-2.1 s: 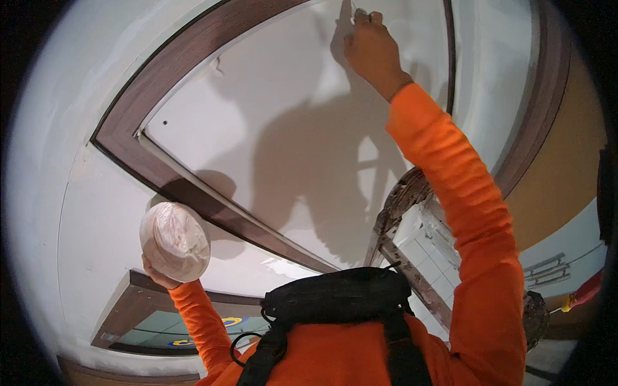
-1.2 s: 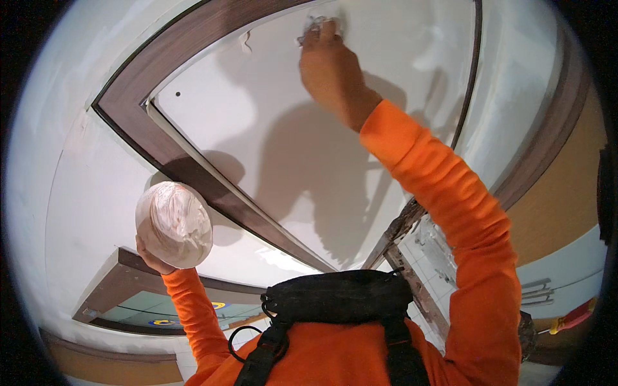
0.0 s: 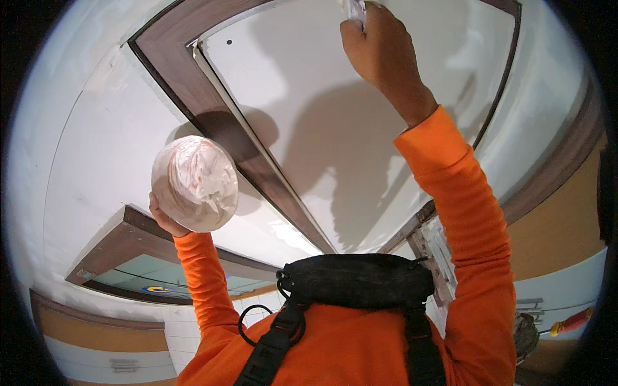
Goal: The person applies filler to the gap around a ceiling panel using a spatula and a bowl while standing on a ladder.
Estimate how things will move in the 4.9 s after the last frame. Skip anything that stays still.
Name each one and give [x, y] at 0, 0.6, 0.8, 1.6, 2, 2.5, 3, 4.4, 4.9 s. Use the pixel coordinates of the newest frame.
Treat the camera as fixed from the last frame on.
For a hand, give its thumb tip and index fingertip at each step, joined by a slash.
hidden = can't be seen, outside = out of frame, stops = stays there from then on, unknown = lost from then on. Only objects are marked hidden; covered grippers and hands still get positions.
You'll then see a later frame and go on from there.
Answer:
white bowl of filler: [195, 183] [191, 184] [190, 184] [204, 184] [207, 183] [208, 183] [205, 182] [198, 181] [200, 185]
flat filler-coated spatula: [354, 12] [252, 51] [306, 83] [268, 74] [259, 78] [235, 39] [286, 33] [274, 36] [249, 34]
right hand: [354, 19]/[363, 1] [255, 81]/[265, 65] [317, 83]/[317, 90] [281, 75]/[283, 72] [274, 78]/[276, 81] [239, 36]/[245, 32] [311, 30]/[297, 31] [272, 65]/[279, 46] [258, 46]/[266, 25]

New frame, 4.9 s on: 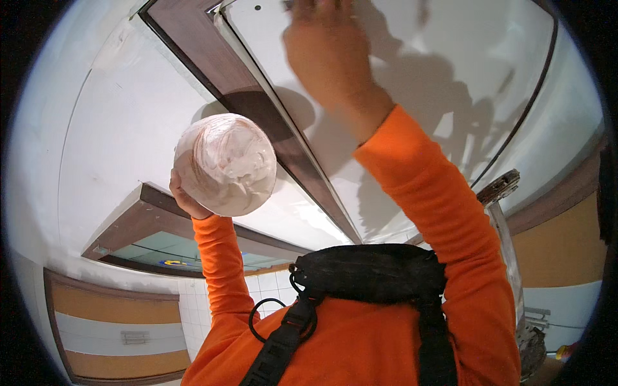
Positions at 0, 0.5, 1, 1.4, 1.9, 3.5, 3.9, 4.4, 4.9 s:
flat filler-coated spatula: [289, 5] [293, 24] [215, 27] [246, 27] [275, 5] [276, 1] outside outside [308, 48]
right hand: [299, 19]/outside [288, 64]/[294, 27] [211, 61]/[223, 26] [259, 47]/[255, 26] [269, 41]/[277, 13] [275, 46]/[261, 28] [276, 39]/[260, 20] [275, 39]/[263, 23] [310, 96]/[301, 82]

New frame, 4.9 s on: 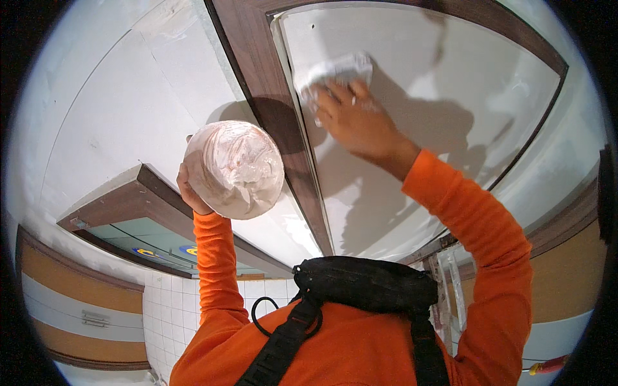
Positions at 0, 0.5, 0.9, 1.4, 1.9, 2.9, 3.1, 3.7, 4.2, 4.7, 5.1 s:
white bowl of filler: [235, 170] [235, 170] [235, 170] [234, 171] [236, 167] [280, 181] [289, 186] [307, 177] [243, 174] [217, 143] [224, 147]
flat filler-coated spatula: [335, 77] [351, 45] [362, 51] [340, 27] [343, 34] [342, 181] [325, 175] [334, 220] [371, 111] [338, 85] [313, 65]
left hand: [179, 166]/[199, 140] [181, 166]/[200, 137] [179, 167]/[200, 140] [177, 168]/[199, 139] [178, 167]/[199, 141] [223, 173]/[244, 159] [252, 170]/[263, 163] [277, 169]/[282, 163] [186, 182]/[207, 155] [172, 154]/[188, 127] [172, 155]/[190, 131]
right hand: [327, 120]/[321, 106] [332, 86]/[324, 58] [349, 101]/[340, 76] [326, 72]/[317, 45] [328, 82]/[325, 61] [360, 189]/[351, 177] [347, 192]/[341, 183] [338, 205]/[328, 202] [395, 125]/[387, 113] [353, 78]/[350, 73] [342, 72]/[336, 61]

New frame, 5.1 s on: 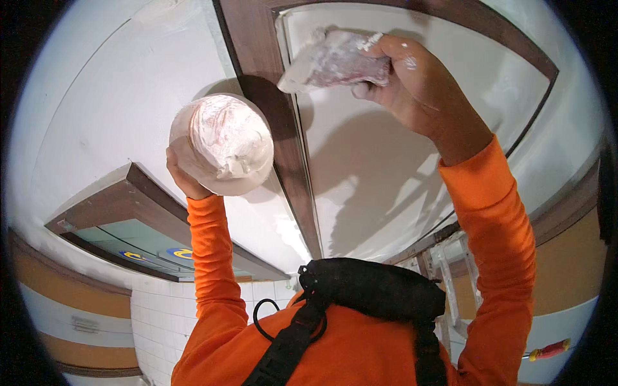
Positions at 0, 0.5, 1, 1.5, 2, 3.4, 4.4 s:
white bowl of filler: [222, 144] [227, 145] [226, 146] [218, 146] [214, 148] [204, 146] [212, 146]
flat filler-coated spatula: [335, 62] [344, 37] [345, 19] [423, 54] [402, 38] [361, 63] [336, 43]
right hand: [365, 71]/[358, 59] [344, 42]/[352, 33] [359, 31]/[356, 29] [420, 66]/[428, 53] [399, 42]/[422, 17] [354, 77]/[362, 65] [325, 74]/[332, 56]

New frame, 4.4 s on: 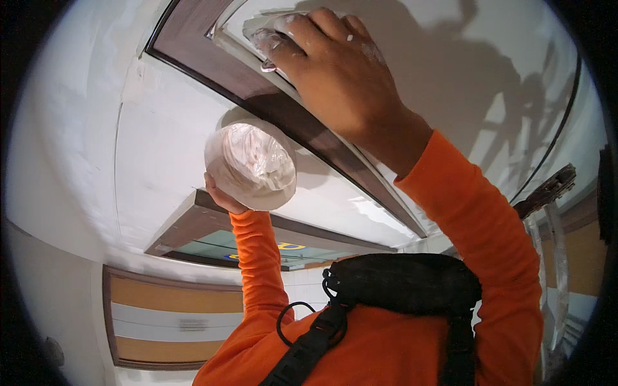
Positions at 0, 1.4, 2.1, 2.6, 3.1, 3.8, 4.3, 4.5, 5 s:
flat filler-coated spatula: [273, 34] [274, 14] [295, 23] [238, 41] [225, 49] [225, 54] [235, 31] [262, 47] [267, 25]
right hand: [284, 71]/[279, 49] [285, 69]/[265, 51] [303, 66]/[291, 35] [255, 56]/[247, 12] [247, 72]/[233, 34] [236, 68]/[234, 40] [238, 47]/[225, 34] [267, 29]/[245, 32] [294, 48]/[283, 40]

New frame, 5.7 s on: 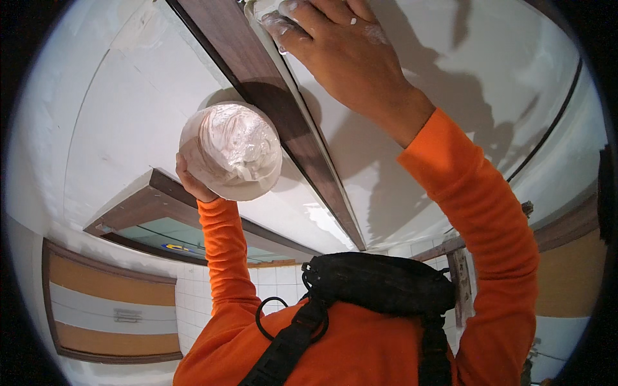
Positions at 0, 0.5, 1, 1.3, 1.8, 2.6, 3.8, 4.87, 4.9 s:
flat filler-coated spatula: [271, 12] [265, 15] [314, 25] [304, 73] [257, 36] [308, 3] [359, 126] [313, 97] [321, 113]
right hand: [298, 45]/[292, 30] [291, 43]/[289, 28] [313, 76]/[304, 63] [326, 103]/[318, 79] [253, 72]/[261, 38] [307, 50]/[294, 30] [343, 162]/[341, 155] [319, 135]/[320, 105] [327, 136]/[325, 108]

